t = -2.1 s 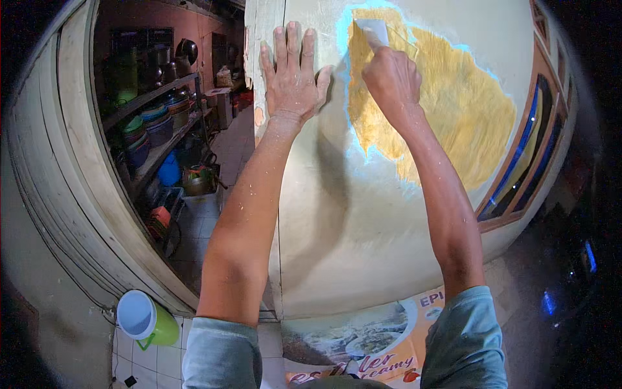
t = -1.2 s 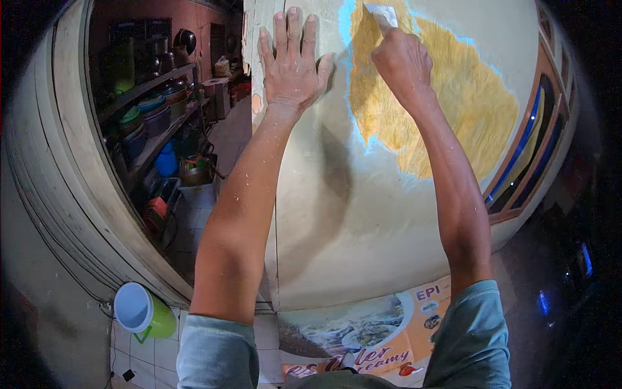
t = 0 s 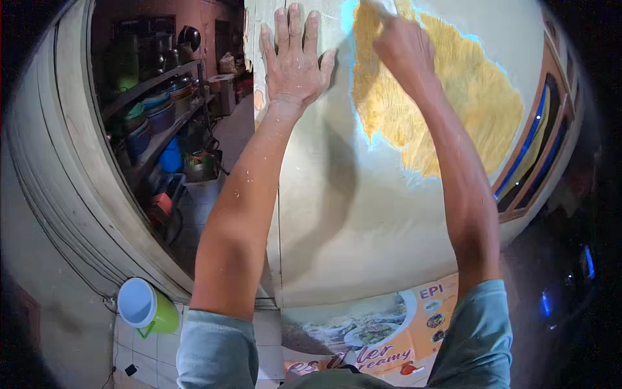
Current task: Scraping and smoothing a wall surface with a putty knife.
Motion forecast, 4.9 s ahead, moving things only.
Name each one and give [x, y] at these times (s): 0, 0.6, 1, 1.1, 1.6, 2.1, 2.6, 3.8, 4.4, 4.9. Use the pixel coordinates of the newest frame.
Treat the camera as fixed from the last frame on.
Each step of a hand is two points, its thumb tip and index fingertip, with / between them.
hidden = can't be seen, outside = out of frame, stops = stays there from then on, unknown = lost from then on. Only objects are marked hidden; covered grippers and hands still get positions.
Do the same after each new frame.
metal putty knife: [387, 9] [360, 35] [362, 134] [359, 116] [359, 150] [359, 170] [351, 167] [347, 73] [366, 11] [368, 7]
right hand: [385, 39]/[377, 22] [360, 69]/[350, 33] [357, 164]/[353, 124] [358, 150]/[352, 110] [355, 177]/[351, 140] [357, 194]/[350, 159] [351, 196]/[347, 160] [345, 114]/[344, 71] [362, 44]/[357, 10] [367, 41]/[362, 14]

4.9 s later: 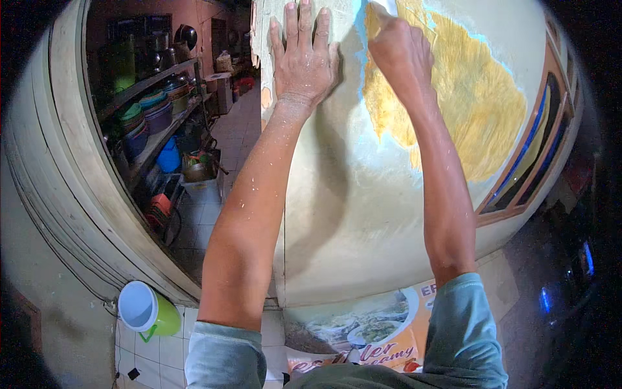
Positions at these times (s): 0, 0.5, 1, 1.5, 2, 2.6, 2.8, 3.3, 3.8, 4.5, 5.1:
metal putty knife: [386, 9] [383, 42] [378, 55] [374, 44] [371, 54] [367, 110] [376, 29] [371, 61] [380, 36] [361, 109] [356, 162]
right hand: [384, 43]/[379, 16] [383, 69]/[378, 38] [373, 86]/[367, 50] [373, 70]/[366, 39] [375, 83]/[363, 47] [367, 138]/[358, 98] [374, 64]/[374, 48] [369, 100]/[363, 62] [381, 76]/[369, 38] [363, 149]/[358, 105] [354, 189]/[350, 150]

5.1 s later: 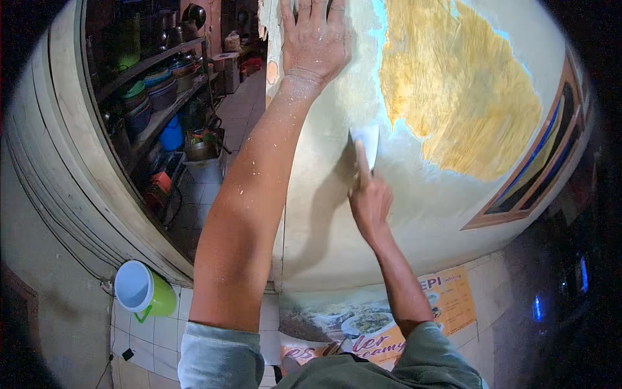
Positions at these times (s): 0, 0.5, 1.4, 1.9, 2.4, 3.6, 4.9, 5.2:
metal putty knife: [366, 149] [362, 47] outside [381, 49] [387, 4] [396, 50] [393, 172] [393, 164]
left hand: [345, 19]/outside [333, 21]/outside [323, 157]/[324, 109] [324, 107]/[325, 18] [321, 113]/[325, 20] [323, 114]/[333, 19] [319, 113]/[336, 18] [317, 110]/[335, 17]
right hand: [362, 177]/[361, 136] [377, 89]/[368, 50] [388, 11]/outside [384, 88]/[373, 42] [382, 43]/[374, 1] [399, 88]/[382, 48] [385, 195]/[393, 165] [380, 187]/[393, 156]

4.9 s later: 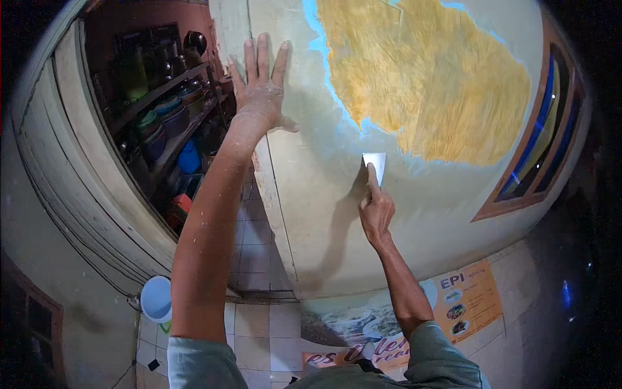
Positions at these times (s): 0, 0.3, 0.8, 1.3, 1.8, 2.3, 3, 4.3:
metal putty knife: [374, 170] [373, 163] [371, 164] [411, 170] [401, 172] [406, 175] [429, 170] [433, 172]
right hand: [370, 193]/[371, 163] [363, 186]/[371, 155] [369, 180]/[377, 162] [403, 179]/[411, 168] [392, 181]/[403, 169] [397, 187]/[404, 174] [412, 179]/[423, 168] [420, 182]/[431, 172]

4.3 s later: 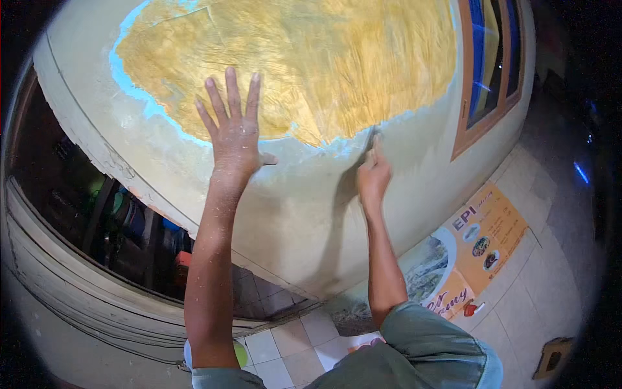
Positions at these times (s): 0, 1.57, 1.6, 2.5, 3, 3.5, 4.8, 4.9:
metal putty knife: [375, 140] [375, 137] [378, 137] [397, 130] [395, 131] [411, 125] [440, 109] [427, 122]
left hand: [273, 159]/[255, 74] [280, 147]/[275, 66] stops
right hand: [365, 158]/[373, 140] [370, 154]/[371, 143] [370, 153]/[372, 142] [392, 139]/[395, 128] [401, 139]/[401, 133] [407, 136]/[410, 125] [439, 120]/[441, 112] [434, 126]/[435, 117]

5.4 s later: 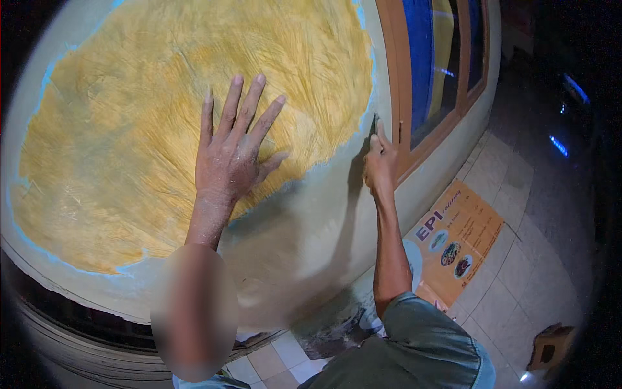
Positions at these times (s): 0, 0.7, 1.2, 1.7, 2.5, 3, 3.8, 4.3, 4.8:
metal putty knife: [376, 127] [373, 127] [361, 162] [367, 147] [357, 144] [369, 135] [365, 147] [368, 141] [351, 110]
left hand: [279, 153]/[283, 97] [277, 155]/[277, 96] [282, 158]/[282, 96] [280, 157]/[274, 96] [276, 156]/[268, 97] [302, 119]/[265, 67] [289, 117]/[255, 73] [280, 119]/[244, 79] [273, 122]/[238, 82]
right hand: [368, 146]/[372, 131] [372, 154]/[375, 139] [368, 167]/[367, 147] [365, 166]/[364, 149] [360, 156]/[361, 138] [368, 145]/[366, 125] [367, 165]/[363, 145] [367, 150]/[363, 131] [356, 139]/[351, 106]

